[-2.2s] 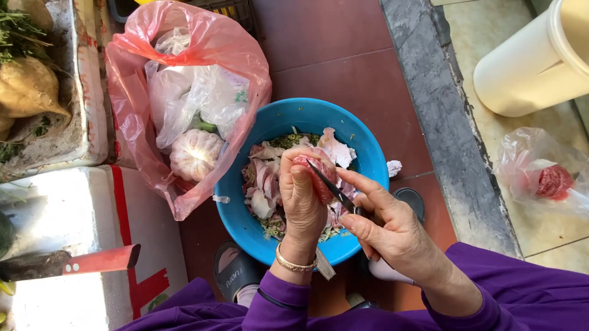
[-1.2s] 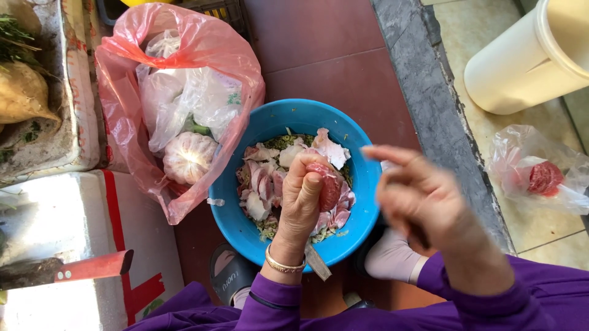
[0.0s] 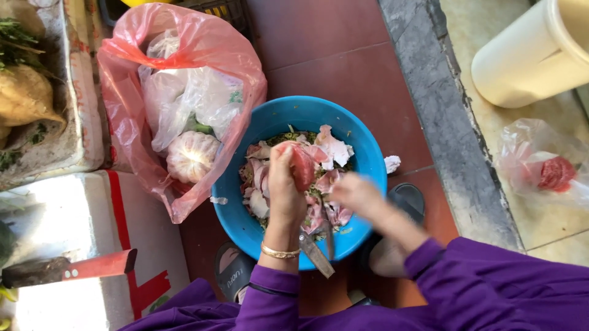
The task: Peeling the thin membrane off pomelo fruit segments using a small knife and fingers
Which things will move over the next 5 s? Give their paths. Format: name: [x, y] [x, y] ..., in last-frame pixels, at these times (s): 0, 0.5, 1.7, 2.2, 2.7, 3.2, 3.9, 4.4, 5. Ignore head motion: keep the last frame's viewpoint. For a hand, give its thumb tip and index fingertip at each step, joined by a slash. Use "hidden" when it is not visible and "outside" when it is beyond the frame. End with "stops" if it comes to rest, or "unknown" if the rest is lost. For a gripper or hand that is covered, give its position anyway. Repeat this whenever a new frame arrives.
small dark-bladed paring knife: [325, 219] [325, 219] [325, 219] [312, 221] [350, 200] [334, 214] [330, 218] [336, 217] [345, 198]
pink pomelo segment: [299, 165] [366, 157] [526, 166] stops
pink pomelo segment: hidden hidden hidden [254, 179] [280, 180] [291, 177] [302, 174] [307, 181] [326, 193]
left hand: [287, 147]/[295, 144] [366, 142]/[366, 139] [255, 168]/[249, 160] [273, 179]/[270, 178] [276, 173]/[264, 162] [279, 162]/[278, 151] [280, 158]/[286, 156] [292, 158]/[298, 160] [316, 164]/[315, 169]
right hand: [327, 196]/[330, 191] [384, 171]/[385, 127] unknown

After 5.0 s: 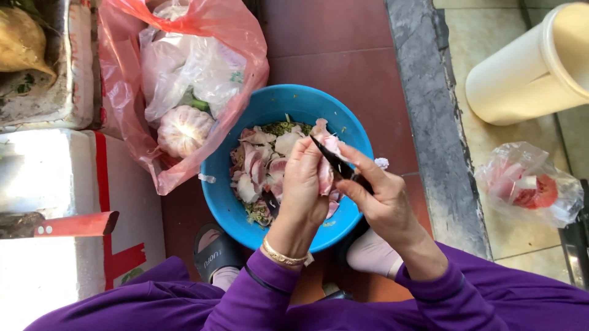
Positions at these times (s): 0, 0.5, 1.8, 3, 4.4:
small dark-bladed paring knife: [346, 170] [351, 180] [375, 163] [322, 221] [322, 221]
pink pomelo segment: [327, 167] [331, 170] [337, 156] [319, 148] [325, 146]
left hand: [321, 138]/[320, 144] [322, 141]/[321, 147] [354, 173]/[348, 146] [312, 137]/[319, 126] [333, 152]/[328, 119]
right hand: [339, 184]/[342, 148] [343, 188]/[344, 151] [386, 152]/[370, 132] [327, 152]/[325, 143] [338, 147]/[337, 142]

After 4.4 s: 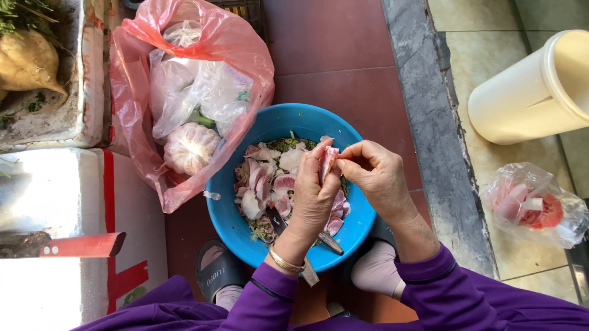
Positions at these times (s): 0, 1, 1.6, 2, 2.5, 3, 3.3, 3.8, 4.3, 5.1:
pink pomelo segment: [329, 164] [334, 170] [344, 172] [339, 166] [328, 161] [323, 163] [311, 166] [319, 171] [312, 162] [331, 165]
left hand: [336, 171]/[331, 138] [338, 182]/[341, 154] [343, 179]/[354, 160] [339, 173]/[344, 145] [332, 164]/[335, 145] [314, 168]/[308, 145] [303, 160]/[305, 138] [314, 151]/[319, 147] [310, 150]/[306, 143] [322, 154]/[311, 142]
right hand: [341, 165]/[340, 160] [342, 162]/[339, 161] [359, 157]/[355, 165] [369, 164]/[367, 157] [351, 167]/[352, 177] [327, 179]/[326, 179] [338, 184]/[332, 179] [332, 161]/[337, 160] [330, 212]/[339, 193] [352, 168]/[350, 165]

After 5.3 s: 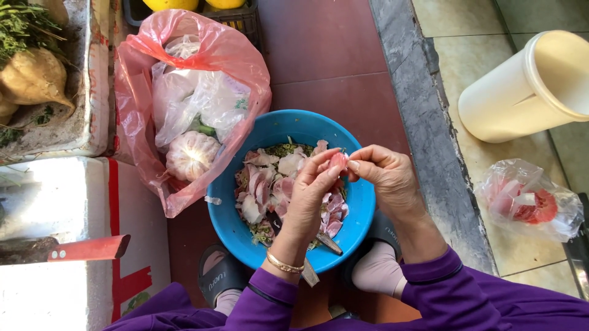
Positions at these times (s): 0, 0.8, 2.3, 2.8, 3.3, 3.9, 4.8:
pink pomelo segment: [337, 163] [332, 168] [303, 173] [312, 167] [314, 169] [320, 168] [320, 169]
left hand: [335, 166]/[335, 149] [339, 178]/[336, 156] [286, 152]/[305, 148] [303, 162]/[303, 143] [308, 164]/[314, 148] stops
right hand: [350, 165]/[349, 163] [340, 171]/[340, 168] [359, 179]/[362, 171] [318, 171]/[316, 166] [324, 173]/[324, 169] stops

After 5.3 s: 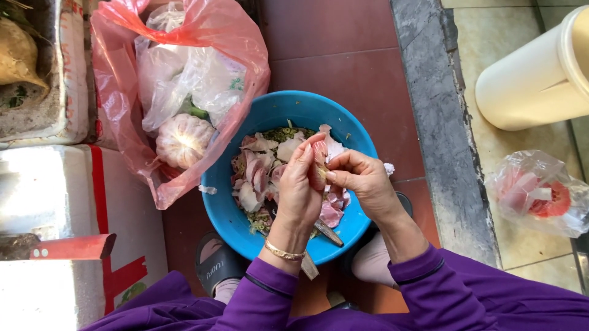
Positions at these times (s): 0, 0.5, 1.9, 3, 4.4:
small dark-bladed paring knife: [323, 228] [323, 228] [323, 228] [323, 228] [333, 205]
pink pomelo segment: [318, 159] [320, 160] [320, 161] [303, 166] [303, 162]
left hand: [309, 146]/[317, 132] [309, 145]/[317, 133] [303, 144]/[315, 134] [298, 142]/[302, 138] [275, 145]/[298, 154]
right hand: [329, 175]/[330, 167] [330, 177]/[331, 169] [337, 185]/[332, 183] [342, 205]/[345, 200] [329, 226]/[328, 186]

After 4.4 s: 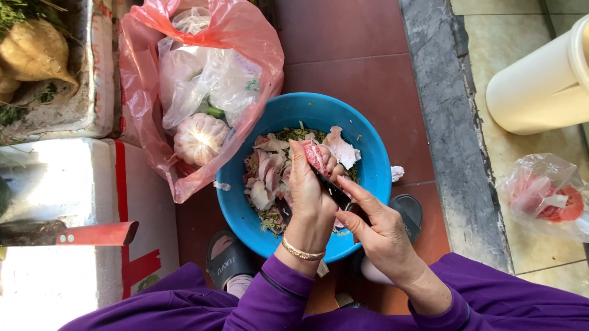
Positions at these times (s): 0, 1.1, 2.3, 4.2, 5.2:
small dark-bladed paring knife: [344, 200] [414, 163] [341, 204] [312, 210] [357, 190]
pink pomelo segment: [317, 158] [332, 168] [332, 161] hidden hidden
left hand: [290, 142]/[311, 151] [315, 144]/[330, 144] [312, 140]/[327, 142] [267, 163]/[263, 159] [283, 173]/[278, 167]
right hand: [341, 219]/[340, 181] [412, 161]/[400, 133] [341, 212]/[344, 204] unknown

